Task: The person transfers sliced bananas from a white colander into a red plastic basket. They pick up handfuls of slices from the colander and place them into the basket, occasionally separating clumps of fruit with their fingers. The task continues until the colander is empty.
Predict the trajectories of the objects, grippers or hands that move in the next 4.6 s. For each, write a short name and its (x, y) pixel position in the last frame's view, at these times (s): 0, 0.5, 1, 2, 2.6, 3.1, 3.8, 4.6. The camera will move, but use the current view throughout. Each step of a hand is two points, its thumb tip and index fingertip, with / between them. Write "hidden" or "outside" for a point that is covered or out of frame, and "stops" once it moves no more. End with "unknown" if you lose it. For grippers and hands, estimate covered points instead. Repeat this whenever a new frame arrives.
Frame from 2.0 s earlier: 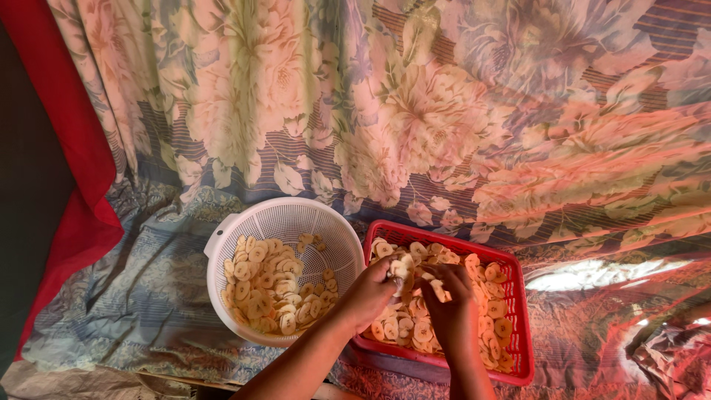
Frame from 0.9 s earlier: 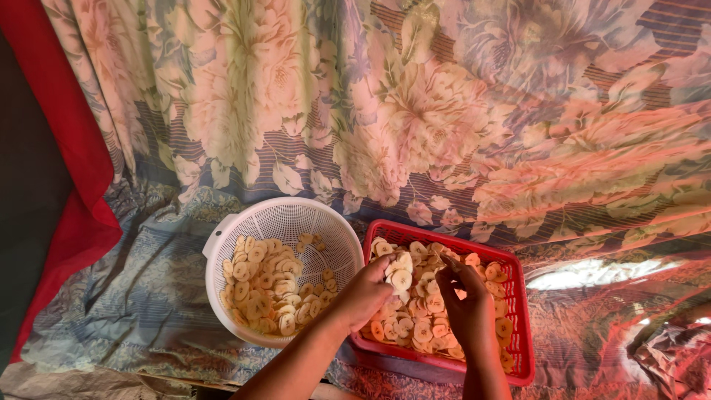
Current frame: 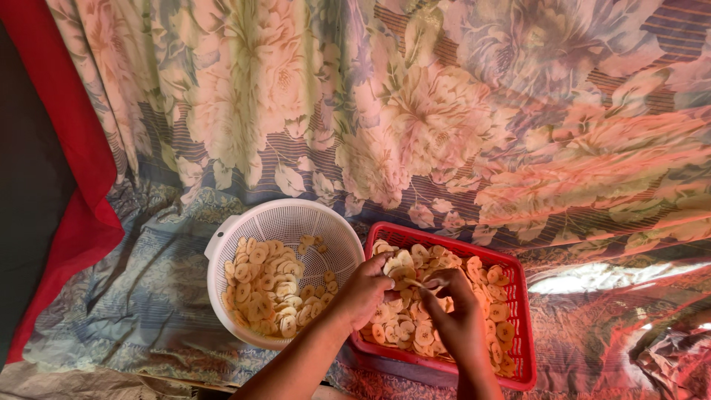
handful of banana slices: (400, 268) (402, 261) (404, 262) (402, 271) (406, 264) (403, 267) (410, 260) (436, 237)
left hand: (393, 281)/(403, 256) (394, 276)/(395, 246) (397, 258)/(408, 252) (397, 281)/(412, 258) (394, 280)/(407, 250) (399, 273)/(407, 252) (403, 261)/(406, 251) (383, 233)/(391, 214)
right hand: (422, 292)/(425, 286) (421, 287)/(421, 279) (418, 278)/(423, 273) (424, 278)/(421, 261) (422, 279)/(425, 273) (405, 278)/(410, 261) (425, 267)/(429, 254) (449, 236)/(445, 226)

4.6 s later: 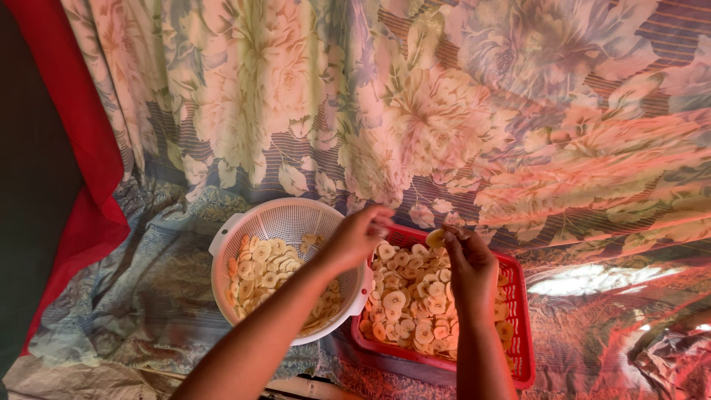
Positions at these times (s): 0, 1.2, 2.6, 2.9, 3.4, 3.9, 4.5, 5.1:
handful of banana slices: hidden (318, 263) (397, 263) (383, 264) (329, 233) (363, 243) (371, 243) (399, 255)
left hand: (384, 233)/(393, 214) (321, 261)/(330, 254) (398, 280)/(400, 253) (392, 283)/(393, 267) (322, 236)/(333, 223) (366, 252)/(370, 238) (378, 250)/(381, 238) (402, 277)/(404, 232)
right hand: (449, 236)/(446, 226) (427, 261)/(423, 254) (420, 267)/(415, 246) (393, 266)/(391, 254) (344, 256)/(345, 234) (381, 251)/(380, 243) (422, 242)/(420, 231) (397, 266)/(406, 243)

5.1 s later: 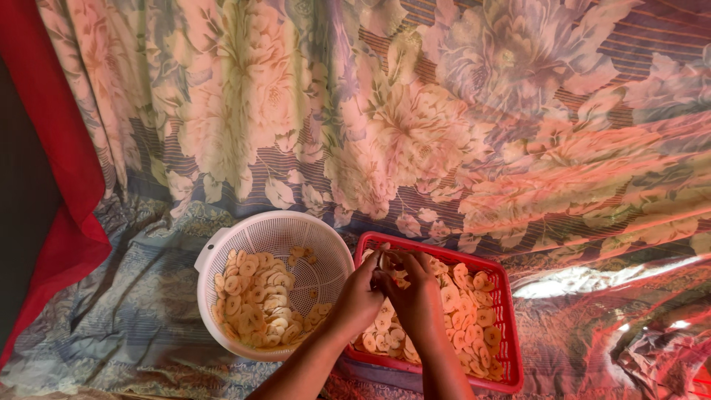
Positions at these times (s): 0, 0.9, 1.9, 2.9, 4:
left hand: (387, 286)/(387, 242) (380, 283)/(387, 249) (387, 274)/(394, 258) (391, 274)/(391, 248) (377, 280)/(383, 236)
right hand: (381, 276)/(390, 253) (389, 273)/(389, 259) (401, 270)/(400, 259) (410, 272)/(407, 263) (392, 279)/(390, 267)

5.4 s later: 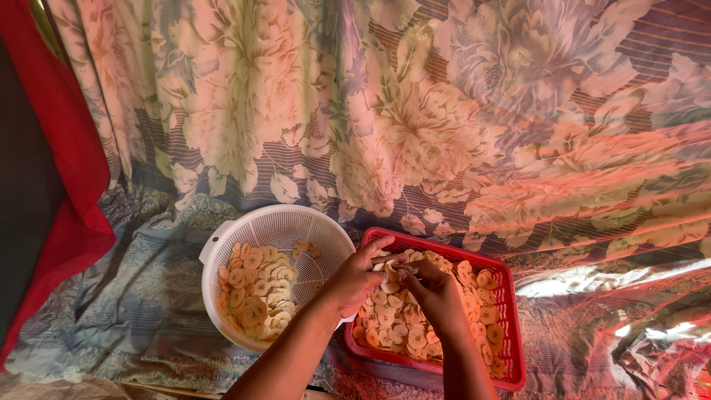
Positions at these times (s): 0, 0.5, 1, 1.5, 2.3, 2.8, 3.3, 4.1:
left hand: (385, 279)/(392, 239) (385, 276)/(385, 238) (395, 266)/(388, 222) (378, 251)/(379, 234) (382, 273)/(383, 247) (389, 274)/(379, 241) (299, 268)/(294, 250) (291, 259)/(292, 248)
right hand: (403, 274)/(398, 269) (424, 258)/(425, 248) (416, 266)/(412, 253) (397, 273)/(394, 262) (395, 273)/(392, 266) (400, 274)/(398, 263) (417, 269)/(413, 267) (410, 273)/(406, 274)

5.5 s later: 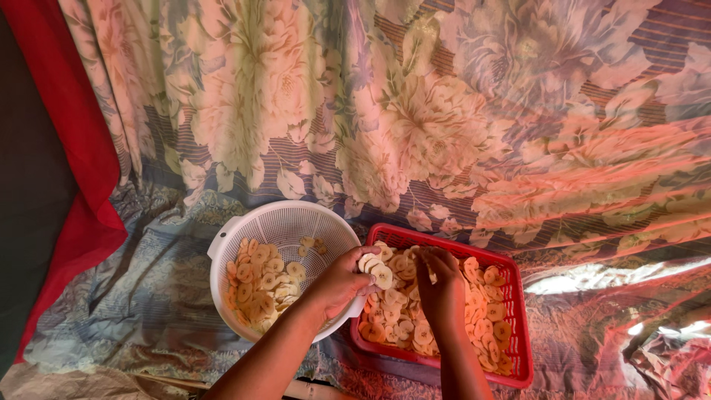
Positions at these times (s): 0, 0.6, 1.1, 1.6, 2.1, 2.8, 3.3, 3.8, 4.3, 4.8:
handful of banana slices: (374, 268) (375, 265) (376, 266) (382, 255) (394, 254) (400, 254) hidden hidden hidden hidden
handful of banana slices: hidden hidden hidden hidden hidden hidden hidden hidden (317, 268) (326, 255)
left hand: (372, 282)/(380, 254) (385, 276)/(389, 260) (386, 278)/(391, 261) (393, 265)/(395, 251) (385, 254)/(401, 244) (388, 247)/(391, 248) (298, 327)/(302, 311) (291, 327)/(309, 306) (319, 275)/(329, 257) (324, 252)/(333, 239)
right hand: (418, 260)/(417, 250) (398, 283)/(397, 272) (403, 282)/(399, 270) (422, 251)/(418, 242) (401, 271)/(402, 251) (409, 252)/(405, 243) (430, 251)/(424, 247) (434, 258)/(429, 250) (379, 273)/(374, 268) (359, 277)/(354, 269)

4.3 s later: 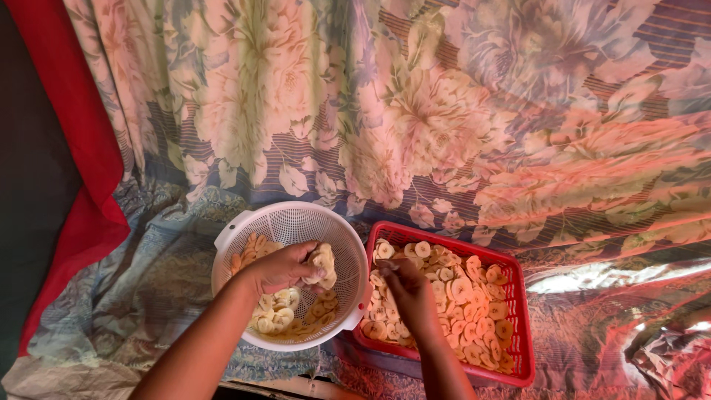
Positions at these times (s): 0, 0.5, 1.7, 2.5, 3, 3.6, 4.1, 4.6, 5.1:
handful of banana slices: (321, 266) (330, 253) (374, 267) (377, 273) (377, 273) (380, 270) (385, 272) (391, 282) (393, 283)
left hand: (323, 272)/(334, 254) (328, 249)/(337, 236) (370, 266)/(377, 254) (370, 260)/(382, 256) (373, 264)/(381, 262) (372, 265)/(388, 253) (374, 280)/(390, 253) (386, 288)/(402, 268) (391, 283)/(403, 283)
right hand: (383, 271)/(378, 266) (363, 275)/(358, 267) (421, 252)/(419, 242) (401, 271)/(400, 255) (435, 252)/(438, 245) (403, 275)/(402, 259) (413, 283)/(412, 280) (401, 288)/(404, 275) (399, 283)/(399, 256)

